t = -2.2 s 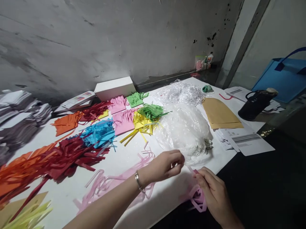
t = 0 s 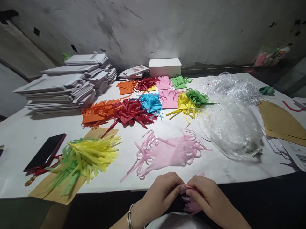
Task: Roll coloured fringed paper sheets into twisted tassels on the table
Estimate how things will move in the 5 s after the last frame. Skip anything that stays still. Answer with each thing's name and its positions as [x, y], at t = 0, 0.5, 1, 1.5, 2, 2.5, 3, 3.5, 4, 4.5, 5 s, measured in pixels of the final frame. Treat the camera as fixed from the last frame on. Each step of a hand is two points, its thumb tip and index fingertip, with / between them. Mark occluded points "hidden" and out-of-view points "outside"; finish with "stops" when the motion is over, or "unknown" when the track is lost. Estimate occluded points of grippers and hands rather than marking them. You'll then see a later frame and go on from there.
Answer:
pink paper tassel: [191, 200] [147, 162] [112, 136] stops
pink fringed paper sheet: [166, 153] [166, 153] [165, 152] [171, 154] [171, 151] [172, 152] [170, 161] [169, 161] [170, 164] [173, 164] [171, 166]
left hand: [185, 187]/[186, 193] [108, 162]/[111, 168] [172, 175]/[176, 160] [166, 177]/[172, 167] [162, 149]/[162, 154] [168, 160]/[170, 152] [161, 166]/[164, 171] [161, 162]/[161, 168] [166, 167]/[170, 170] [163, 164]/[164, 168] [168, 168]/[172, 169]
right hand: [186, 191]/[188, 195] [177, 175]/[173, 161] [176, 168]/[169, 166] [183, 169]/[175, 165] [180, 149]/[179, 148] [179, 160]/[173, 160] [182, 163]/[181, 166] [179, 162]/[175, 161] [178, 166]/[174, 170] [184, 160]/[184, 164] [175, 168]/[173, 167]

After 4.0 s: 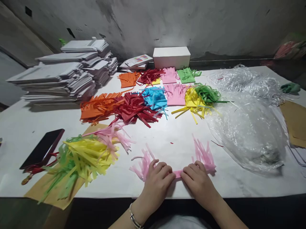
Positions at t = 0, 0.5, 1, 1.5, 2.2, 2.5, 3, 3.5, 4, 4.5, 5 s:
pink fringed paper sheet: [178, 174] [181, 172] [179, 176] [179, 176] [181, 177] [200, 201] [243, 209] [262, 197] [254, 192] [248, 190] [220, 196]
left hand: [172, 174]/[176, 177] [168, 170]/[169, 174] [175, 176]/[179, 176] [171, 176]/[173, 179] [178, 176]/[179, 181] [204, 202]/[199, 201] [252, 203]/[247, 207] [265, 180]/[271, 187] [257, 155]/[255, 161] [256, 185]/[250, 179] [216, 200]/[218, 202]
right hand: [186, 175]/[181, 178] [192, 167]/[192, 171] [183, 176]/[179, 174] [192, 175]/[189, 177] [187, 177]/[184, 181] [209, 199]/[203, 197] [250, 203]/[254, 197] [277, 194]/[268, 200] [271, 191]/[260, 193] [259, 187]/[254, 190] [223, 202]/[221, 216]

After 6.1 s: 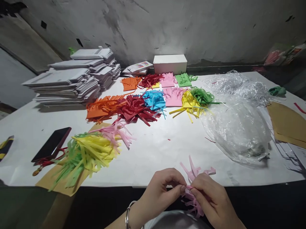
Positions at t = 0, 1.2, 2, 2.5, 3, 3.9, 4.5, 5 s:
pink fringed paper sheet: [192, 190] [172, 181] [110, 132] [91, 128] stops
left hand: [185, 187]/[187, 192] [161, 180]/[163, 186] [110, 119]/[114, 116] [149, 108]/[152, 107] [151, 107]/[154, 108] [151, 110]/[153, 111] [149, 110]/[152, 110] [153, 109]/[155, 110]
right hand: [194, 189]/[192, 198] [169, 181]/[166, 186] [149, 112]/[150, 110] [155, 105]/[157, 107] [155, 107]/[152, 105] [158, 110]/[157, 111] [154, 110]/[157, 110] [155, 108]/[159, 109]

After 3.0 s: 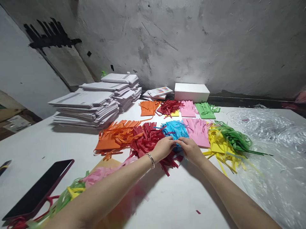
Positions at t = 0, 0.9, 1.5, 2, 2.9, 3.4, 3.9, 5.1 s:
right hand: [180, 146]/[176, 143] [183, 150]/[182, 151] [177, 148]/[180, 149] [180, 147]/[184, 149] [183, 147]/[182, 152] [184, 146]/[186, 149] [184, 144]/[185, 142] [183, 145]/[185, 148]

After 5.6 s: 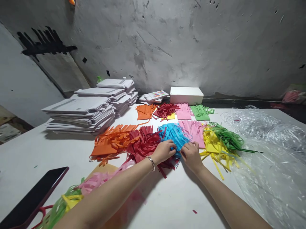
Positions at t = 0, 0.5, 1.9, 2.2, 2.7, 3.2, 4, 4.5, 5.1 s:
blue fringed paper sheet: hidden hidden [178, 145] [178, 143] [190, 136] [221, 161] outside outside outside
stack of blue fringed paper: [172, 136] [172, 136] [173, 134] [173, 134] [170, 128] [172, 134] [178, 141] stops
left hand: [174, 150]/[177, 151] [173, 148]/[175, 149] [176, 146]/[174, 146] [173, 143]/[172, 141] [163, 122]/[161, 121] [170, 145]/[172, 143] outside outside outside
right hand: [181, 149]/[181, 153] [182, 149]/[182, 153] [182, 151]/[181, 153] [185, 149]/[183, 151] [206, 141]/[205, 144] [248, 184]/[245, 185] outside outside outside

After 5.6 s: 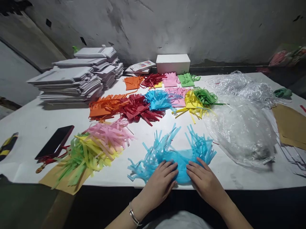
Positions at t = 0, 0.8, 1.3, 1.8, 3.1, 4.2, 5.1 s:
blue fringed paper sheet: [178, 163] [178, 164] [171, 168] [175, 164] [174, 167] [172, 168] [170, 168]
left hand: [174, 180]/[180, 172] [173, 176]/[180, 174] [149, 157]/[147, 149] [166, 161]/[164, 168] [166, 170]/[168, 172] [168, 168]/[169, 172] [164, 166]/[166, 167]
right hand: [191, 177]/[185, 173] [189, 174]/[181, 171] [188, 178]/[182, 175] [186, 159]/[183, 162] [182, 171]/[179, 170] [177, 169]/[177, 174] [176, 166]/[174, 170]

